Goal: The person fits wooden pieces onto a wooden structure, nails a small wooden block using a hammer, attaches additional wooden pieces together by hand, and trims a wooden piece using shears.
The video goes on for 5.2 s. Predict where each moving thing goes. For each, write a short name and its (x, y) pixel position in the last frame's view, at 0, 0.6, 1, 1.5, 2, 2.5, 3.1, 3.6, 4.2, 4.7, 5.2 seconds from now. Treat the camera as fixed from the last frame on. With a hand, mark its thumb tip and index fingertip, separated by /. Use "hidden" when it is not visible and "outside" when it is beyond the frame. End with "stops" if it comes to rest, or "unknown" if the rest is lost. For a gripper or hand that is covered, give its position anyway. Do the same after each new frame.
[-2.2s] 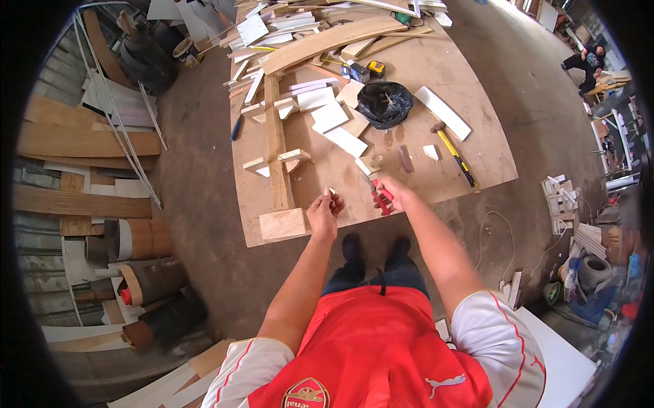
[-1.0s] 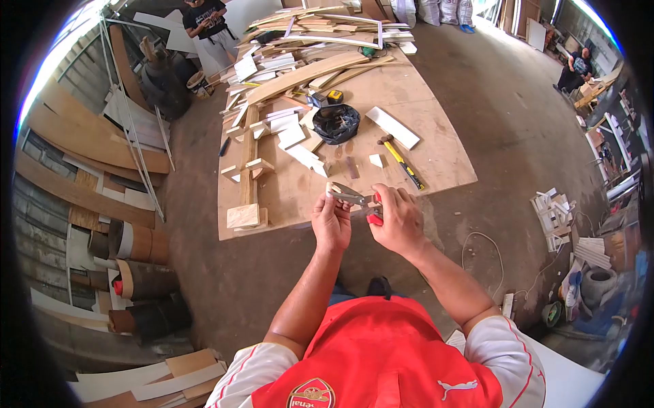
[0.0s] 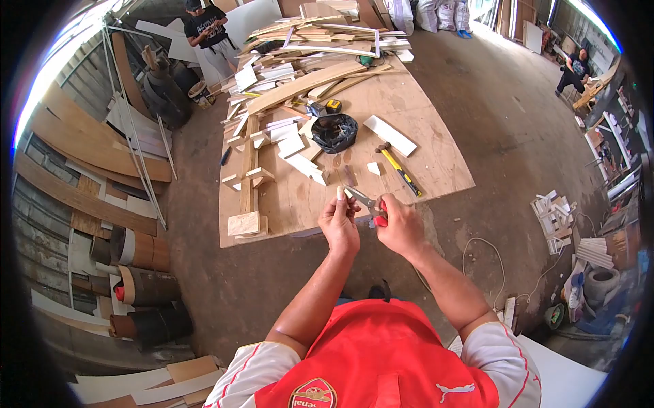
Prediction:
red-handled shears: (371, 205) (373, 204) (372, 207) (374, 208) (373, 207) (383, 201) (370, 203) (365, 202) (346, 194) (339, 192) (325, 184)
small wooden piece: (340, 193) (344, 193) (346, 192) (349, 195) (347, 196) (350, 192) (344, 195) (338, 192) (324, 184) (318, 181) (310, 179)
left hand: (338, 194)/(345, 193) (342, 194)/(350, 192) (344, 194)/(350, 192) (348, 194)/(355, 197) (348, 195)/(354, 196) (343, 192)/(350, 192) (342, 194)/(350, 198) (335, 192)/(343, 196) (322, 185)/(329, 189) (316, 179)/(324, 185) (309, 178)/(316, 179)
right hand: (380, 222)/(383, 203) (380, 221)/(384, 195) (381, 224)/(383, 201) (384, 226)/(385, 207) (381, 225)/(383, 199) (380, 223)/(385, 204) (380, 219)/(383, 195) (372, 221)/(375, 202) (355, 210)/(359, 189) (352, 209)/(354, 193) (334, 198)/(338, 183)

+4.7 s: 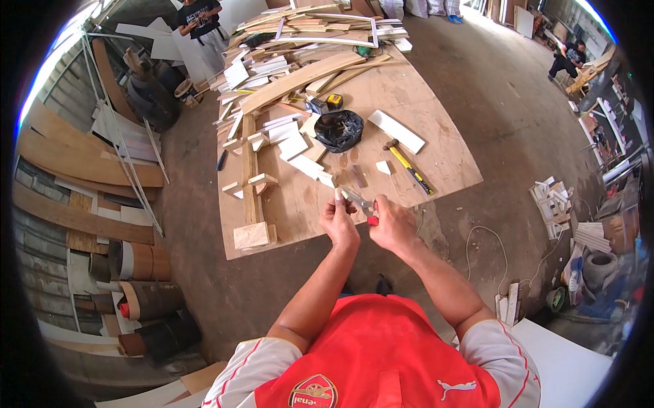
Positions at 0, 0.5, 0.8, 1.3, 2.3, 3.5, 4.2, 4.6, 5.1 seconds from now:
red-handled shears: (365, 207) (348, 198) (326, 195) (295, 184) (303, 192) (318, 203) stops
small wooden piece: (338, 194) (328, 191) (306, 188) (282, 179) (278, 187) (335, 178) (308, 157) (290, 165) (279, 166)
wooden block with attached pieces: (330, 180) (330, 180) (330, 180) (330, 180) (330, 180) (323, 177) (304, 170) (293, 170) (292, 168)
left hand: (336, 192)/(345, 198) (326, 190)/(333, 190) (307, 188)/(313, 187) (281, 177)/(286, 178) (278, 184)/(283, 188) (332, 172)/(317, 163) (288, 159)/(294, 154) (277, 158)/(287, 158) (280, 156)/(285, 155)
right hand: (377, 223)/(378, 206) (356, 212)/(360, 196) (336, 210)/(339, 196) (301, 197)/(304, 180) (305, 207)/(311, 190) (334, 176)/(335, 179) (311, 158)/(308, 153) (295, 166)/(294, 163) (285, 167)/(282, 162)

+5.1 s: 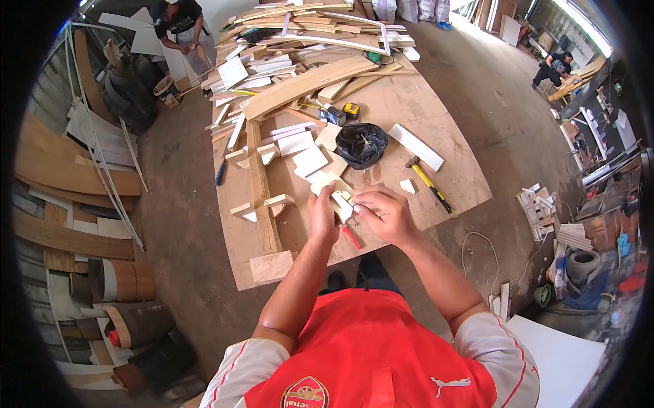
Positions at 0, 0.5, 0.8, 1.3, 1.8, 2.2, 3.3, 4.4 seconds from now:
wooden block with attached pieces: (334, 195) (334, 192) (333, 191) (335, 194) (338, 197) (334, 196) (337, 196) (321, 206)
left hand: (330, 184)/(332, 181) (329, 180)/(331, 177) (330, 179)/(329, 175) (337, 182)/(334, 178) (336, 185)/(338, 182) (332, 185)/(334, 180) (335, 185)/(335, 181) (316, 207)/(310, 210)

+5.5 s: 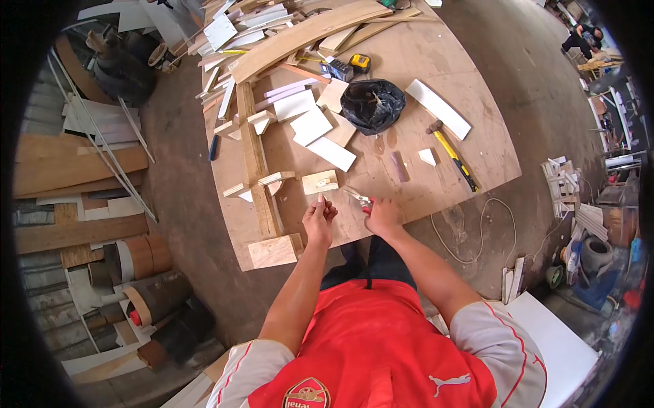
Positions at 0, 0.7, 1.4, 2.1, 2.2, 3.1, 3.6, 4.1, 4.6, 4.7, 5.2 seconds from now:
small wooden piece: (321, 198) (329, 189) (330, 186) (334, 183) (333, 183) (332, 179) (331, 177) (345, 183) (343, 189) (344, 188) (343, 181)
left hand: (318, 198)/(324, 203) (328, 189)/(332, 189) (328, 187)/(333, 187) (332, 184)/(338, 184) (331, 183)/(338, 182) (330, 179)/(334, 179) (329, 177)/(338, 180) (343, 185)/(349, 187) (344, 188)/(349, 188) (341, 188)/(348, 188) (343, 180)/(349, 183)
right hand: (368, 217)/(377, 200) (364, 231)/(371, 219) (367, 231)/(373, 216) (367, 225)/(376, 209) (368, 225)/(376, 208) (367, 220)/(375, 205) (365, 218)/(375, 201) (383, 208)/(391, 189) (384, 211)/(389, 191) (384, 210)/(391, 192) (372, 225)/(380, 209)

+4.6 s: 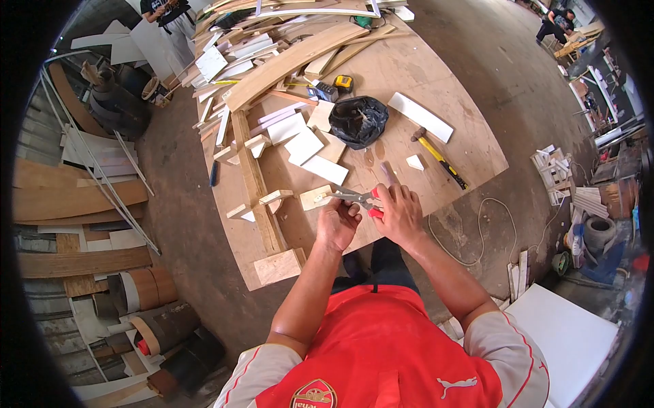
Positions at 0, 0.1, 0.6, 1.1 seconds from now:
right hand: (378, 212)/(380, 192) (377, 211)/(381, 193) (368, 225)/(374, 210) (363, 226)/(371, 215)

